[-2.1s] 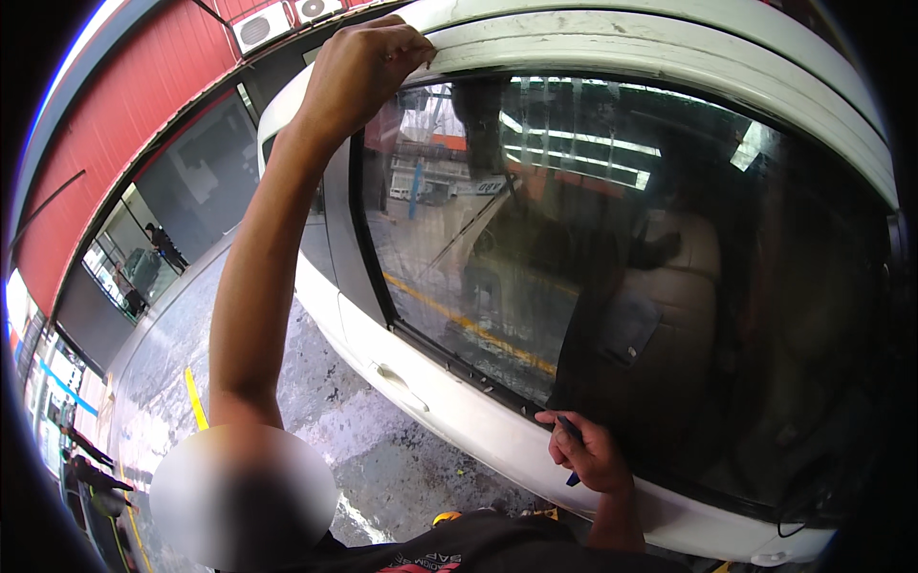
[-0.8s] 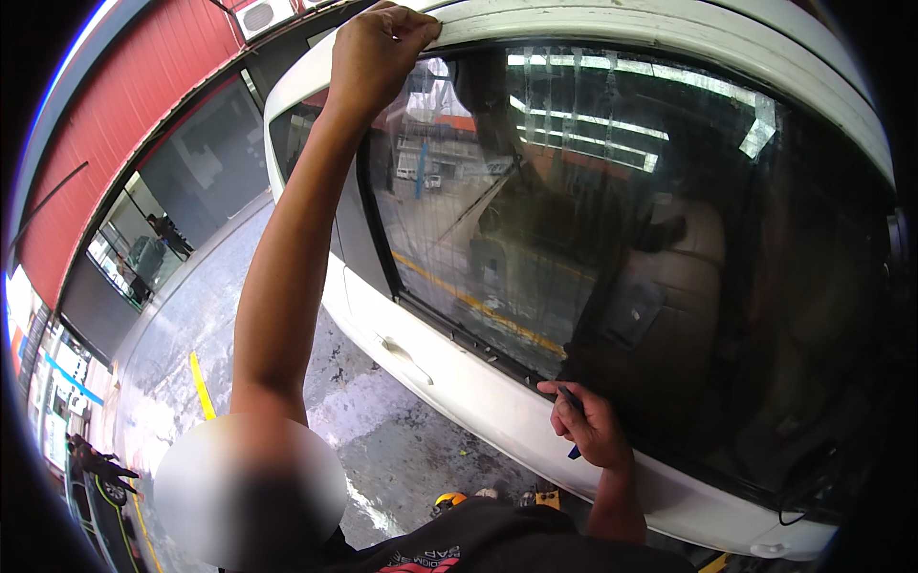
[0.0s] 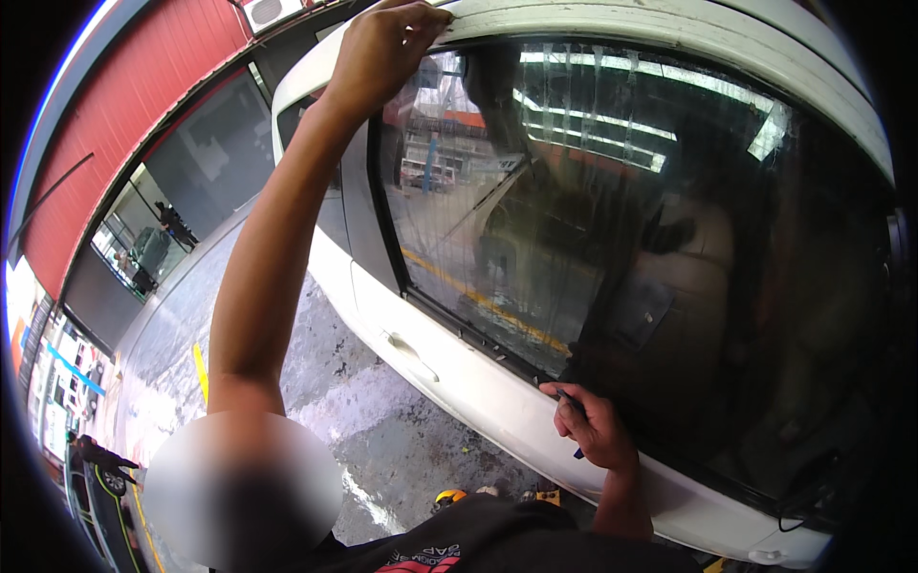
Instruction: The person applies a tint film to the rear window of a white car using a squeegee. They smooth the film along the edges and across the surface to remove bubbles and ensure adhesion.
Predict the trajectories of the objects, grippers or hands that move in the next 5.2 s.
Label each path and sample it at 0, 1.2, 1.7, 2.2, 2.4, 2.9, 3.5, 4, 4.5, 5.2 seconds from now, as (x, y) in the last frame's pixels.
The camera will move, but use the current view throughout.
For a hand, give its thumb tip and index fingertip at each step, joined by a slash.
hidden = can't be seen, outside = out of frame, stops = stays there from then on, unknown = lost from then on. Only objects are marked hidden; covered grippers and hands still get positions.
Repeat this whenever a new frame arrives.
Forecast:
blue plastic scraper tool: (578, 421) (582, 420) (583, 422) (586, 419) (582, 426) (586, 423) (588, 420) (513, 200) (370, 138) (374, 147)
left hand: (439, 15)/(441, 17) (437, 16)/(435, 18) (436, 8)/(439, 12) (432, 16)/(441, 14) (427, 18)/(434, 19) (428, 23)/(431, 25) (443, 17)/(440, 22) (443, 200)/(481, 186) (371, 153)/(384, 149) (373, 160)/(377, 150)
right hand: (559, 408)/(544, 388) (564, 408)/(547, 388) (569, 403)/(554, 386) (569, 401)/(555, 386) (565, 410)/(551, 391) (571, 406)/(557, 390) (575, 399)/(559, 392) (481, 196)/(474, 182) (500, 10)/(504, 5) outside

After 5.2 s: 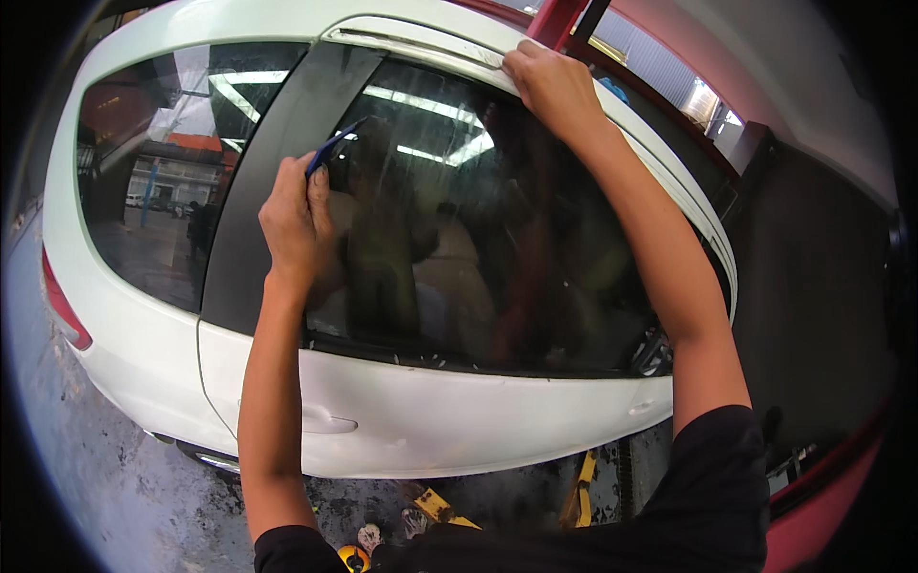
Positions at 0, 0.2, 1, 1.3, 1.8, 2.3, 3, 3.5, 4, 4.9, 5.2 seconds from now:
blue plastic scraper tool: (324, 152) (328, 155) (324, 157) (316, 159) (319, 146) (314, 157) (483, 165) (562, 123) (514, 108) (521, 94) (510, 94)
left hand: (323, 168)/(322, 156) (319, 170)/(320, 158) (320, 170)/(318, 160) (312, 171)/(315, 162) (316, 164)/(315, 155) (310, 168)/(310, 162) (477, 144)/(498, 167) (496, 75)/(496, 58) (419, 16)/(413, 11) (388, 23)/(390, 16) (380, 27)/(379, 21)
right hand: (517, 73)/(519, 71) (517, 70)/(520, 70) (512, 73)/(512, 69) (510, 66)/(513, 65) (503, 64)/(511, 61) (509, 64)/(508, 63) (493, 152)/(489, 121) (559, 131)/(561, 102) (520, 106)/(511, 90) (512, 80)/(513, 73) (502, 89)/(502, 79)

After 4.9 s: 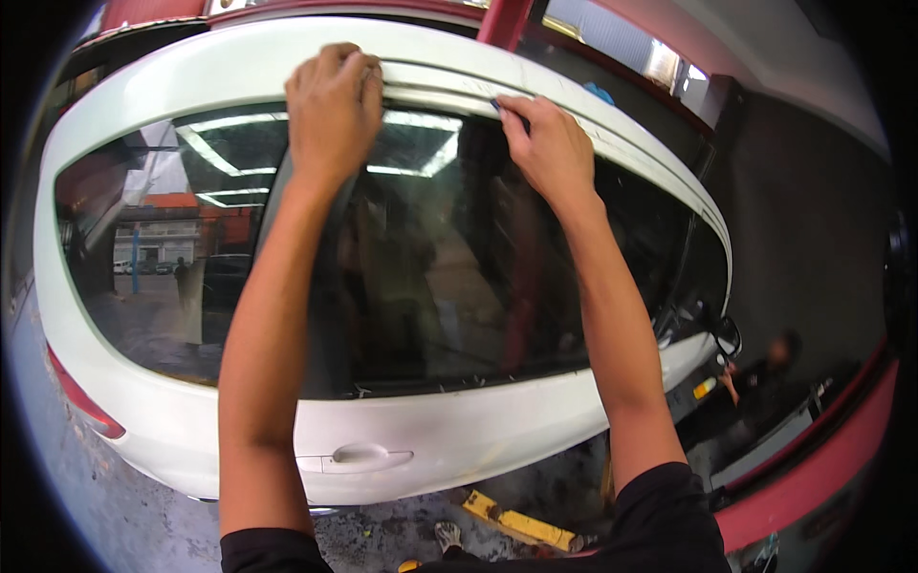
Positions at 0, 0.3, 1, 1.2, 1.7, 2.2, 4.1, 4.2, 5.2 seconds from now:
blue plastic scraper tool: (514, 120) (503, 120) (497, 116) (496, 111) (510, 114) (502, 101) (496, 94) (493, 90) (499, 106)
left hand: (375, 68)/(374, 58) (366, 73)/(363, 65) (372, 79)/(367, 76) (373, 78)/(368, 78) (376, 75)/(369, 78) (368, 73)/(365, 74) (385, 90)/(369, 53) (386, 89)/(370, 53) (388, 88)/(369, 65)
right hand: (504, 108)/(502, 98) (495, 117)/(490, 105) (494, 110)/(491, 102) (490, 112)/(490, 98) (491, 105)/(492, 95) (493, 101)/(495, 86) (496, 95)/(488, 86) (491, 94)/(483, 84) (491, 106)/(485, 96)

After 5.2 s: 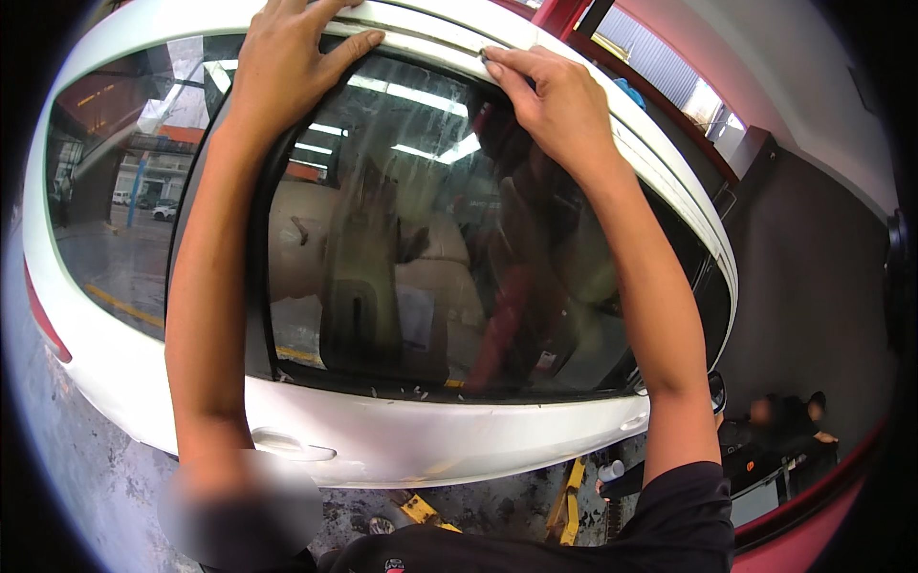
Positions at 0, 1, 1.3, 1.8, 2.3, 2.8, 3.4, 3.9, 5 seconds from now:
blue plastic scraper tool: (508, 70) (562, 159) (553, 147) (531, 118) (527, 136) (524, 159) (533, 164) (539, 177) (540, 198)
left hand: (367, 25)/outside (473, 56)/(463, 44) (406, 6)/(400, 1) (464, 48)/(453, 40) (458, 37)/(453, 30) (458, 40)/(447, 32) (420, 38)/(433, 24) (456, 38)/(451, 30) (447, 32)/(436, 19)
right hand: (496, 67)/(493, 56) (558, 156)/(558, 123) (544, 147)/(541, 117) (531, 114)/(527, 97) (526, 132)/(522, 112) (522, 156)/(513, 135) (532, 158)/(525, 138) (536, 174)/(528, 149) (538, 198)/(533, 169)

